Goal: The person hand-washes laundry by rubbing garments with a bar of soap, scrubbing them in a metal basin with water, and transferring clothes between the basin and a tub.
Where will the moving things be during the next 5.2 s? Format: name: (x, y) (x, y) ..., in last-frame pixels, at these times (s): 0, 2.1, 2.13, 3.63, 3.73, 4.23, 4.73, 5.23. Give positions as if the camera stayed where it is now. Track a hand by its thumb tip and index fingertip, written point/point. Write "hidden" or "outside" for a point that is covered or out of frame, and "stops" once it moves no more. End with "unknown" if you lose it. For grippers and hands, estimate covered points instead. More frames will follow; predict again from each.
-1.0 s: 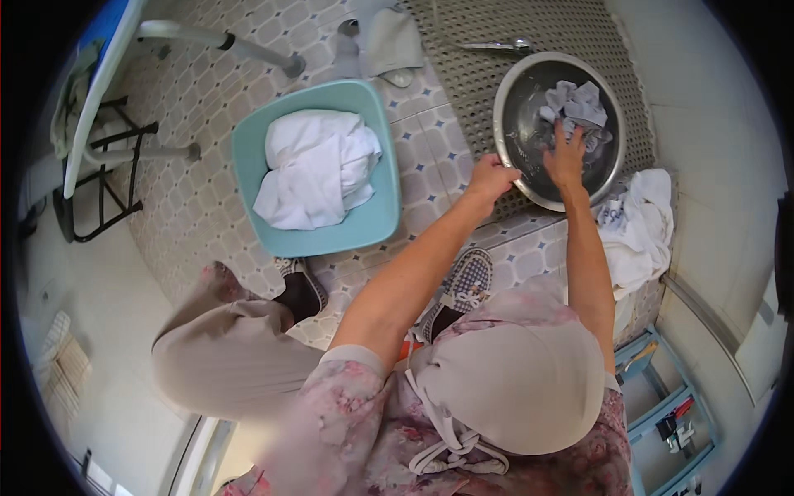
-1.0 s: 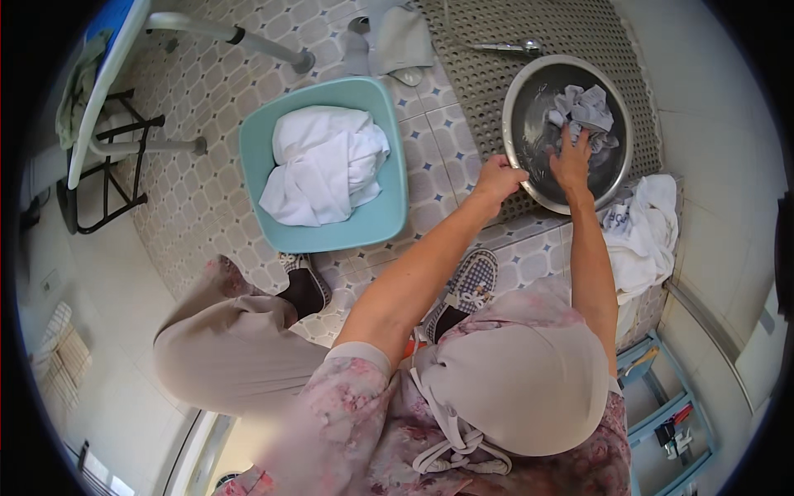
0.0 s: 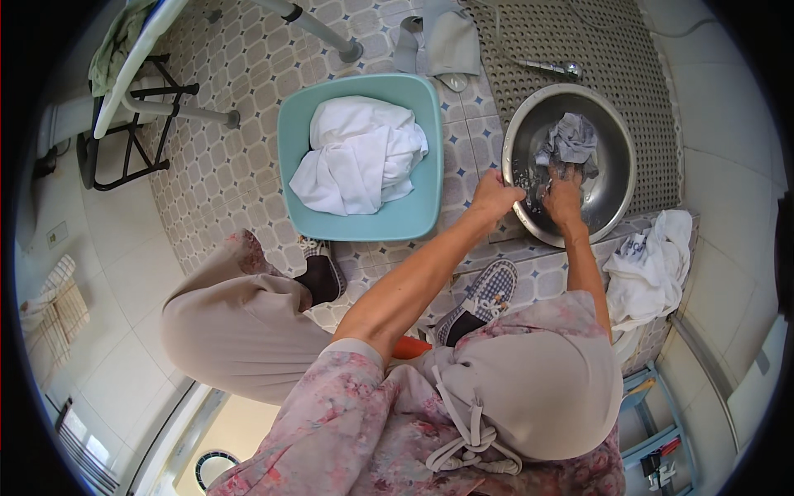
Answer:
gray garment: (571, 145) (577, 154) (580, 155) (553, 183) (553, 189) (545, 179) (548, 189) (538, 188)
left hand: (524, 194)/(512, 181) (579, 175)/(572, 145) (583, 180)/(579, 149) (520, 202)/(528, 192) (513, 210)/(520, 200) (500, 175)/(475, 171) (490, 193)/(491, 158) (479, 182)/(476, 155)
right hand: (544, 187)/(551, 163) (572, 176)/(578, 162) (574, 179)/(580, 164) (576, 208)/(570, 191) (575, 213)/(568, 198) (594, 215)/(590, 209) (605, 194)/(608, 181) (585, 221)/(587, 200)

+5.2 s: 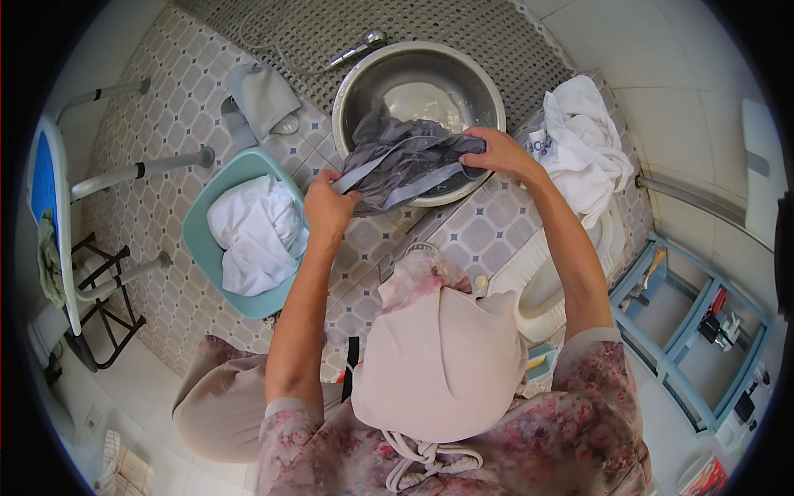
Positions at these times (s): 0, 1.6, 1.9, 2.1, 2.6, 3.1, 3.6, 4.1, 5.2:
gray garment: (404, 161) (411, 129) (413, 120) (411, 120) (431, 126) (404, 122) (409, 128) (405, 127) (404, 133)
blue soap dish: hidden hidden hidden hidden hidden hidden (525, 364) (525, 364) (533, 266)
yellow soap bar: hidden hidden hidden hidden hidden hidden hidden (540, 361) (530, 253)
left hand: (352, 193)/(334, 173) (313, 163)/(313, 154) (339, 135)/(348, 130) (353, 129)/(359, 128) (416, 147)/(406, 127) (344, 126)/(343, 124) (363, 190)/(353, 184) (371, 154)/(369, 148) (377, 176)/(374, 173)

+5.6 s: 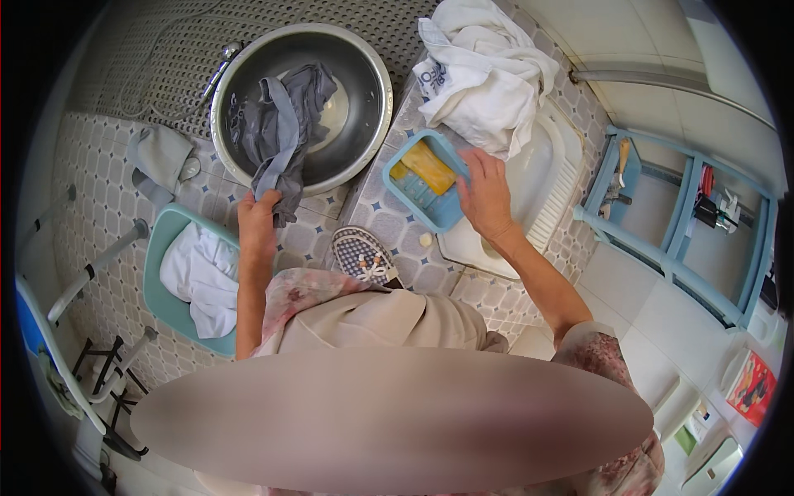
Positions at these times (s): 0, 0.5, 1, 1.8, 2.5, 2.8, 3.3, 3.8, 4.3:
gray garment: (283, 134) (276, 130) (283, 112) (250, 117) (240, 127) (260, 117) (294, 106) (273, 124) (271, 113)
blue soap dish: (429, 180) (404, 187) stops
yellow soap bar: (428, 167) (420, 166) (359, 147) (236, 122) (269, 99) (309, 84) (288, 96) (201, 213) (202, 205)
left hand: (277, 191)/(281, 179) (305, 179)/(300, 167) (318, 152)/(302, 139) (224, 152)/(282, 106) (232, 141)/(285, 106) (282, 114)/(298, 114) (258, 117)/(278, 120) (213, 131)/(234, 121) (178, 157)/(199, 130)
right hand: (461, 180)/(462, 152) (439, 177)/(433, 152) (395, 142)/(384, 119) (254, 115)/(257, 90) (271, 110)/(279, 87) (312, 91)/(309, 95) (295, 109)/(292, 87) (231, 193)/(212, 159) (238, 184)/(209, 152)

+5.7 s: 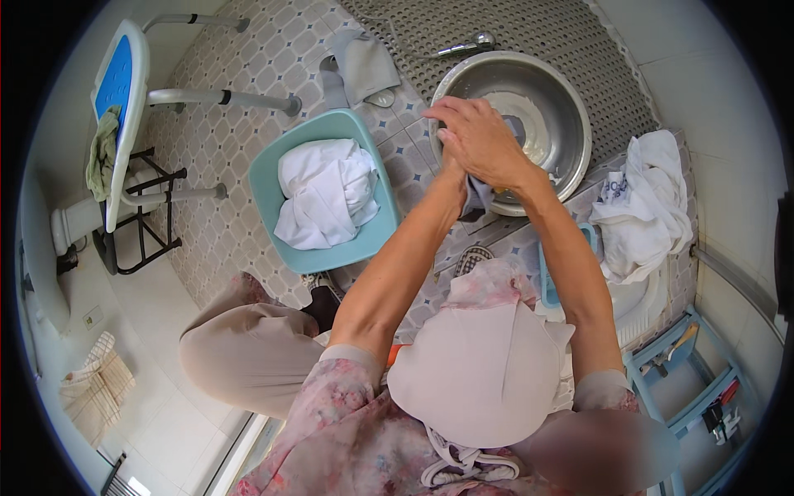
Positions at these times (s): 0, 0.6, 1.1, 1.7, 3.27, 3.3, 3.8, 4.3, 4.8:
gray garment: (478, 192) (482, 153) (492, 142) (479, 109) (470, 180) (468, 186) (480, 172) (495, 174) (461, 163)
yellow soap bar: hidden (549, 172) (589, 195) (570, 193) hidden hidden (606, 198) (593, 252) (593, 252)
left hand: (468, 120)/(492, 131) (463, 104)/(496, 120) (457, 118)/(456, 104) (430, 119)/(452, 113) (480, 140)/(493, 149) (480, 135)/(495, 146) (469, 119)/(494, 134) (485, 178)/(506, 143) (447, 130)/(464, 134)
right hand: (449, 130)/(437, 110) (517, 122)/(495, 120) (522, 149)/(515, 128) (446, 204)/(425, 175) (488, 121)/(479, 99) (490, 120)/(483, 99) (581, 155)/(583, 144) (569, 225)/(583, 211) (498, 135)/(501, 140)

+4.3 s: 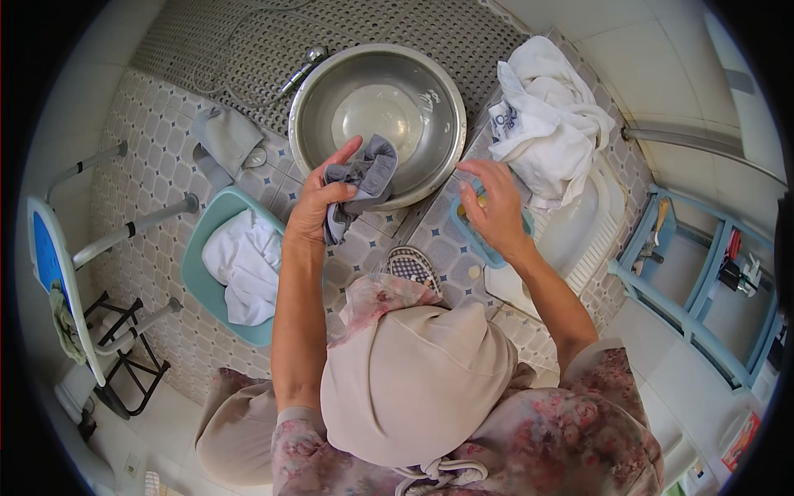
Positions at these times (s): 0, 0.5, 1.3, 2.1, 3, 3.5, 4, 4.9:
gray garment: (362, 181) (333, 186) (344, 177) (363, 128) (344, 168) (344, 155) (341, 172) (354, 139)
left hand: (351, 193)/(362, 145) (308, 163)/(327, 156) (318, 148)/(337, 148) (354, 149)/(330, 125) (329, 140)/(348, 136) (316, 135)/(332, 139) (337, 134)/(341, 138) (318, 139)/(320, 138)
right hand: (464, 185)/(471, 165) (349, 143)/(357, 145) (337, 121)/(341, 131) (379, 109)/(376, 88) (320, 174)/(331, 169) (336, 150)/(331, 147) (332, 154)/(334, 145) (405, 140)/(395, 122)

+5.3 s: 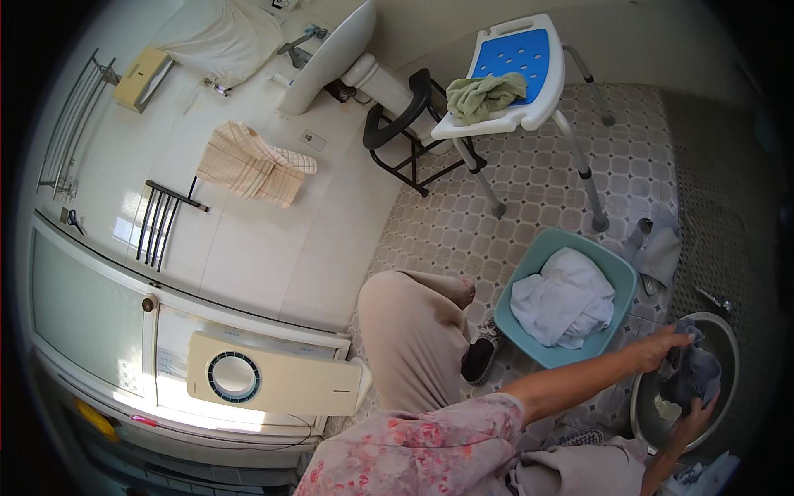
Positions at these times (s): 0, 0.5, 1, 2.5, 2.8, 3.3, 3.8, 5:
gray garment: (689, 370) (675, 381) (673, 384) (679, 393) (686, 398) (661, 398) (663, 379) (665, 383)
left hand: (694, 332)/(697, 339) (687, 358)/(679, 372) (685, 349)/(685, 358) (675, 366)/(689, 348) (666, 383)/(677, 372) (673, 362)/(675, 371) (676, 362)/(675, 370) (667, 357)/(671, 364)
right hand: (697, 397)/(705, 382) (687, 370)/(681, 374) (696, 376)/(692, 382) (694, 386)/(702, 370) (707, 389)/(708, 377) (647, 366)/(658, 364) (675, 354)/(687, 357) (656, 350)/(662, 353)

